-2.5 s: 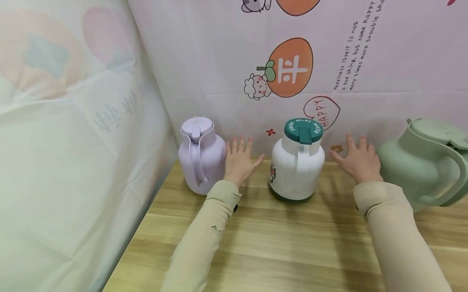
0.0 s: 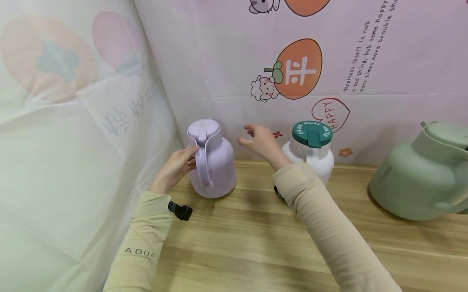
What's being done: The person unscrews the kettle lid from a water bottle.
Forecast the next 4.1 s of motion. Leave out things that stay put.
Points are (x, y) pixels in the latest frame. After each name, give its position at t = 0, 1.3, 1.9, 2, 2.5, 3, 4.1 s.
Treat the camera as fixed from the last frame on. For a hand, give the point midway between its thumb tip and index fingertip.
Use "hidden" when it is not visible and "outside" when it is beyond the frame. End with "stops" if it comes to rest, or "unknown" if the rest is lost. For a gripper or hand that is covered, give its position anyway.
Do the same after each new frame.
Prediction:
lavender thermos jug: (211, 163) (220, 169) (225, 171) stops
lavender and white screw lid: (203, 130) (213, 134) (217, 136) stops
left hand: (205, 149) (215, 157) (221, 160) (220, 160) (220, 161) (219, 160) (223, 167)
right hand: (244, 134) (224, 136) stops

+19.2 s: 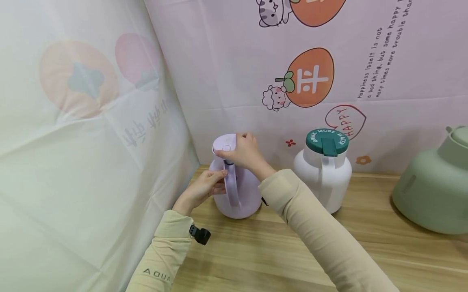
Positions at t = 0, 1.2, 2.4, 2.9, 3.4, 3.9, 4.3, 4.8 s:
lavender and white screw lid: (227, 144) (227, 144) (231, 135) (245, 130) (262, 140) (264, 153) (266, 157) (272, 163)
right hand: (231, 145) (229, 145) (240, 128) (257, 122) (275, 133) (276, 146) (278, 150) (279, 157)

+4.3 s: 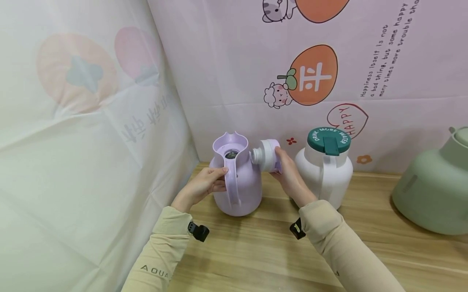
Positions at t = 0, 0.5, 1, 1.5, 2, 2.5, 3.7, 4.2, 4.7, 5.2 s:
lavender thermos jug: (236, 178) (236, 178) (236, 178) (234, 178) (232, 178) (225, 176) (213, 174) stops
lavender and white screw lid: (267, 156) (273, 161) (277, 173) (274, 184) (273, 186) (265, 188) (252, 191) (252, 197) stops
left hand: (235, 174) (235, 174) (234, 169) (228, 168) (226, 168) (215, 167) (199, 164) (196, 166) (191, 160) (202, 157)
right hand: (279, 149) (280, 156) (286, 168) (284, 179) (282, 181) (277, 186) (263, 190) (264, 196) (262, 197) (266, 200)

